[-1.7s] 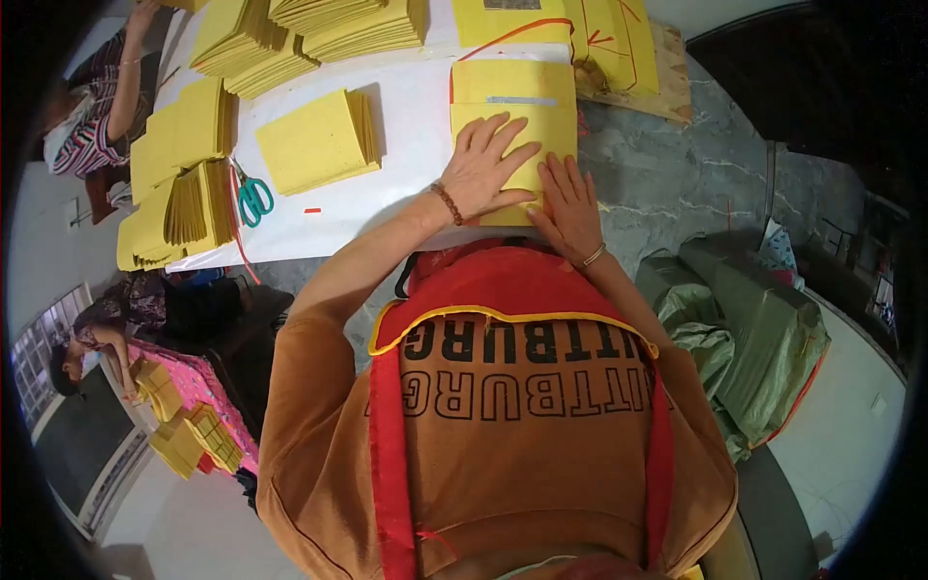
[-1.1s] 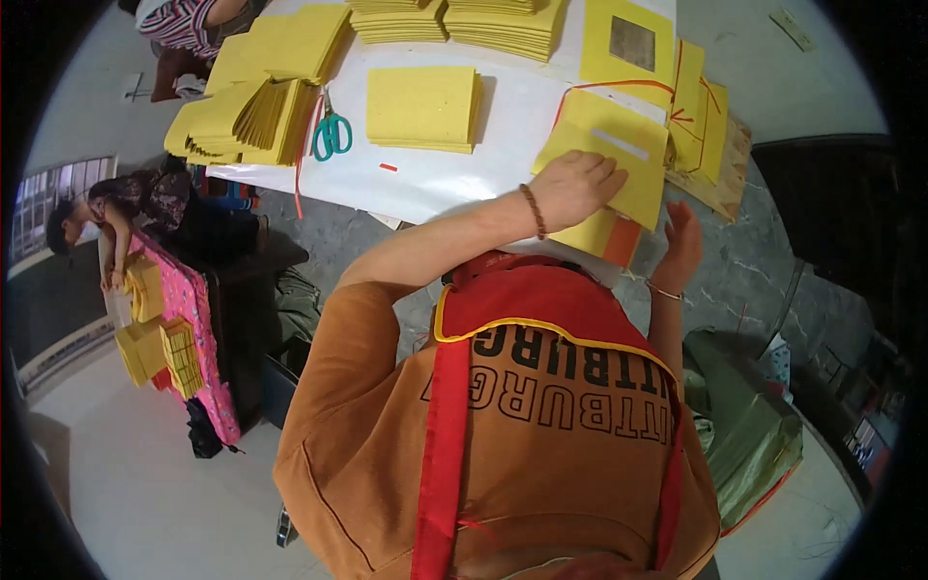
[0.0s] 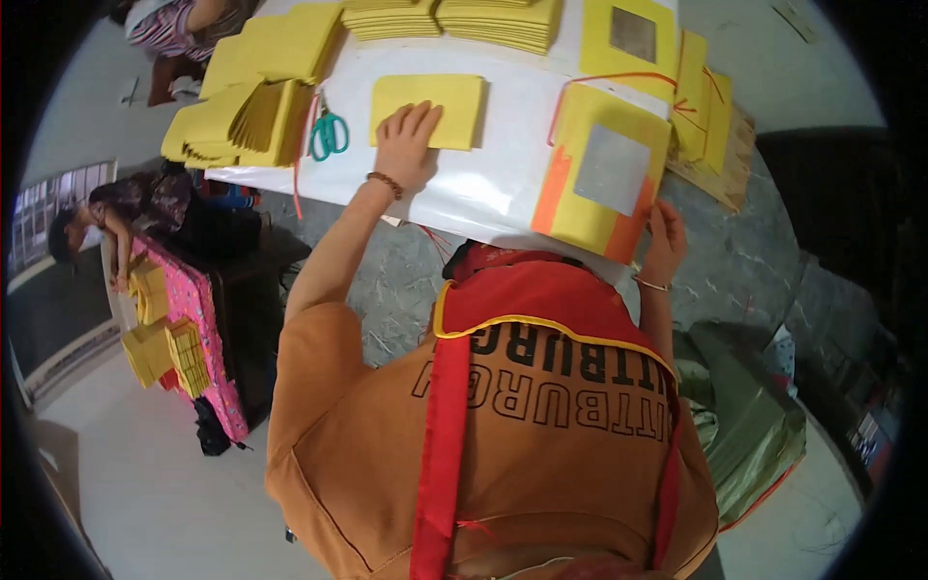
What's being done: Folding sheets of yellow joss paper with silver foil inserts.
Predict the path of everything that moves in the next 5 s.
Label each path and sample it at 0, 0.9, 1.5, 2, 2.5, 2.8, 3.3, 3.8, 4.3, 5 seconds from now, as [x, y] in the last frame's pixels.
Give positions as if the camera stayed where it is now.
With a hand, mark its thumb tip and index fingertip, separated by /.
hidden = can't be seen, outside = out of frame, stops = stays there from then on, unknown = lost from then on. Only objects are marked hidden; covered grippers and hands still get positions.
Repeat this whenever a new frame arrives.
left hand: [427, 150]/[438, 108] [572, 231]/[574, 220] [575, 200]/[573, 200] [573, 196]/[571, 198] [540, 191]/[572, 178] [538, 201]/[573, 199] [563, 167]/[546, 168] [562, 160]/[546, 163] [557, 160]/[547, 162] [604, 205]/[625, 170]
right hand: [657, 210]/[656, 199] [635, 211]/[625, 203] [660, 212]/[626, 205] [645, 218]/[629, 203] [625, 224]/[629, 206] [629, 233]/[627, 217] [618, 220]/[625, 200] [623, 212]/[635, 187] stops

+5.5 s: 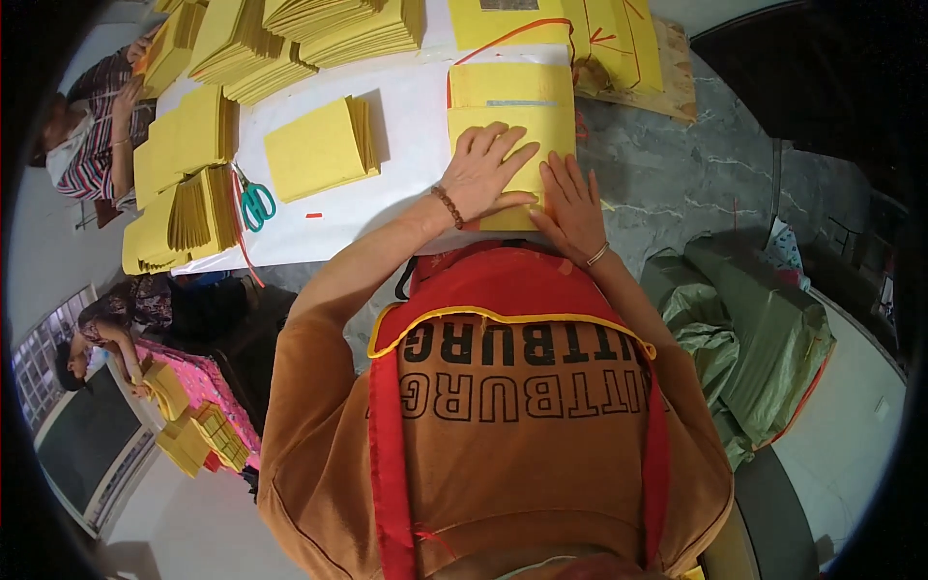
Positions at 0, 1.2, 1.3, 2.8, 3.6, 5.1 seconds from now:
yellow joss paper with silver foil: [513, 149] [323, 153] [324, 154] [308, 146] stops
left hand: [529, 197]/[536, 144] [335, 183]/[346, 144] [337, 185]/[346, 145] [514, 217]/[513, 207] [502, 176]/[501, 175] [469, 149]/[460, 159]
right hand: [533, 209]/[544, 166] [567, 185]/[565, 163] [567, 185]/[564, 164] [565, 176]/[557, 164] [578, 168]/[564, 158] [553, 162]/[558, 134]

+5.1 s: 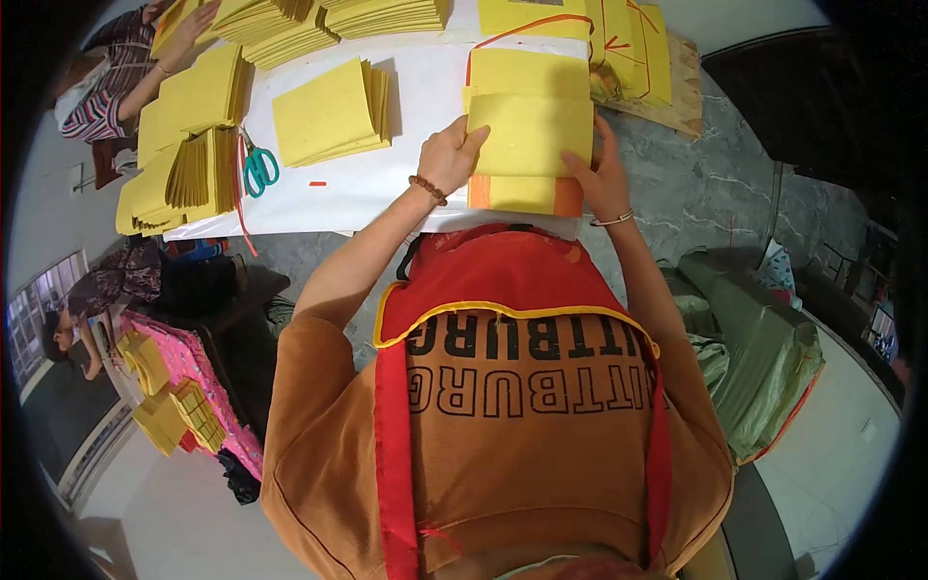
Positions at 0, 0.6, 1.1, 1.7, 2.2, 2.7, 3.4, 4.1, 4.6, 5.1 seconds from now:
yellow joss paper with silver foil: [529, 135] [529, 133] [527, 133] [526, 134] [525, 137] [526, 133] [531, 121] [335, 113] [337, 113] [325, 106]
left hand: [485, 127]/[474, 138] [486, 121]/[475, 134] [476, 124]/[469, 146] [547, 175]/[555, 130] [542, 177]/[555, 131] [525, 139]/[528, 104] [539, 152]/[548, 115] [337, 140]/[353, 105] [345, 154]/[353, 103] [487, 204]/[509, 170]
right hand: [566, 149]/[573, 124] [557, 155]/[562, 128] [556, 153]/[562, 124] [557, 151]/[564, 120] [534, 201]/[552, 157] unknown

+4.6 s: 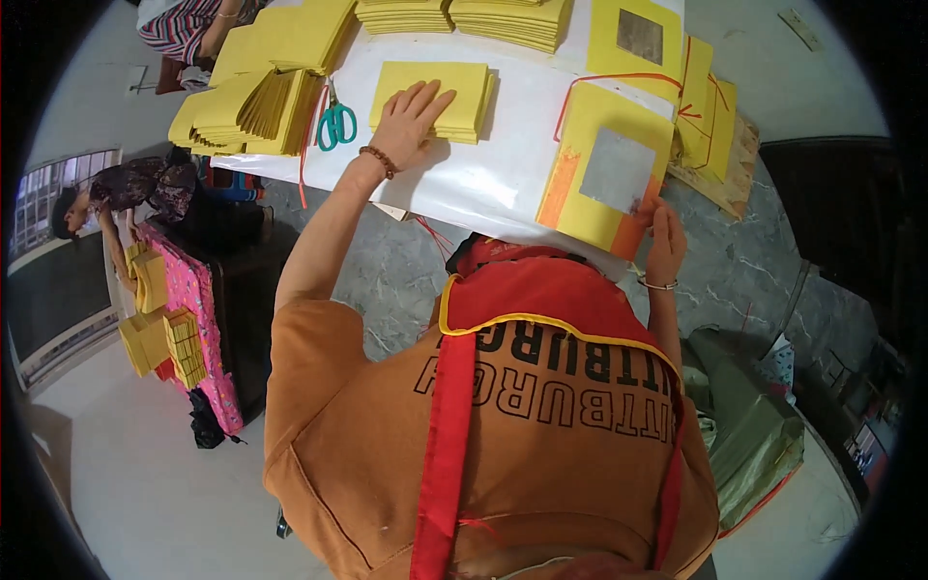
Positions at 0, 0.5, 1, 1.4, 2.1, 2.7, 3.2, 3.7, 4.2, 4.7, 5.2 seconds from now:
left hand: [425, 139]/[451, 93] [550, 226]/[580, 200] [573, 220]/[573, 211] [575, 201]/[572, 200] [576, 192]/[572, 191] [549, 179]/[582, 174] [568, 165]/[559, 162] [571, 152]/[554, 159] [569, 147]/[549, 144] [622, 188]/[633, 160] [612, 198]/[631, 166]
right hand: [660, 210]/[649, 197] [634, 214]/[635, 203] [628, 217]/[628, 206] [632, 214]/[628, 205] [624, 219]/[629, 205] [635, 219]/[639, 197] [627, 215]/[630, 206] [633, 201]/[660, 173] [628, 200]/[646, 175] [630, 197]/[646, 173] [600, 230]/[623, 196]

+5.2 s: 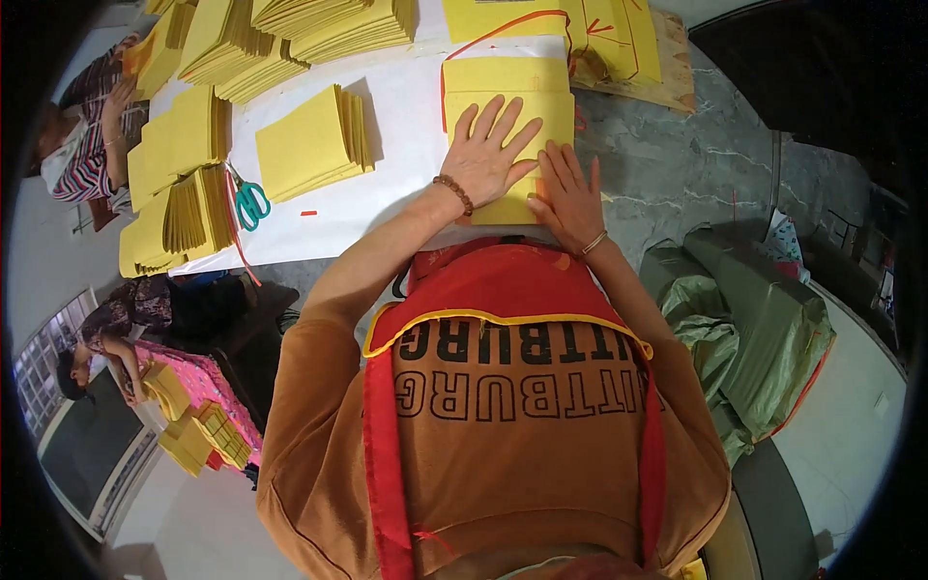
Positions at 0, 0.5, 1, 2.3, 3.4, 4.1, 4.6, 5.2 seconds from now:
yellow joss paper with silver foil: [509, 138] [514, 132] [305, 141] [294, 135] stops
left hand: [531, 164]/[538, 122] [519, 155]/[533, 120] [301, 160]/[311, 124] [495, 219]/[505, 188] [491, 180]/[491, 184] [456, 179]/[480, 153] [463, 197]/[470, 182] [465, 141]/[453, 150]
right hand: [532, 199]/[543, 156] [607, 146]/[589, 125] [587, 150]/[578, 135] [557, 169]/[553, 159] [584, 152]/[556, 155] [555, 176]/[554, 158] [559, 197]/[549, 183] [551, 162]/[562, 131]

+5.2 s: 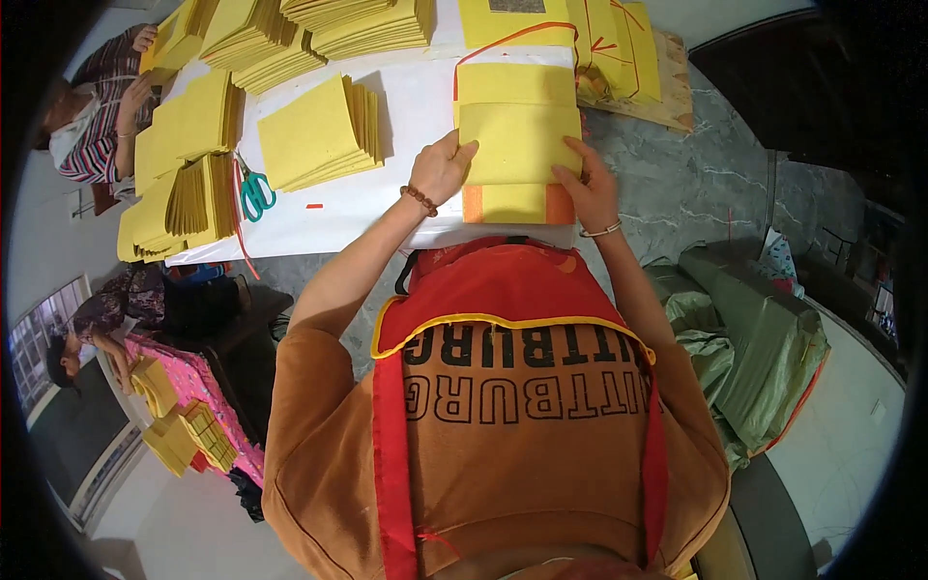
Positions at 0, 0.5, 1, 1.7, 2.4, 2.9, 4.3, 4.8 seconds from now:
yellow joss paper with silver foil: [521, 144] [516, 139] [517, 138] [517, 142] [516, 127] [296, 130] hidden hidden
stack of folded yellow joss paper: [316, 135] [316, 135] [316, 135] [316, 135] [316, 135] [316, 135] [357, 127] [359, 122]
left hand: [475, 143]/[462, 151] [473, 138]/[463, 149] [528, 159]/[527, 121] [529, 186]/[539, 140] [518, 165]/[529, 131] [298, 151]/[306, 116] [331, 170]/[300, 125] [334, 186]/[286, 118]
right hand: [557, 166]/[567, 137] [552, 158]/[559, 130] [553, 156]/[560, 129] [527, 196]/[546, 153] [612, 139]/[597, 115] [420, 136]/[418, 119] [388, 160]/[412, 76] [396, 153]/[397, 116]

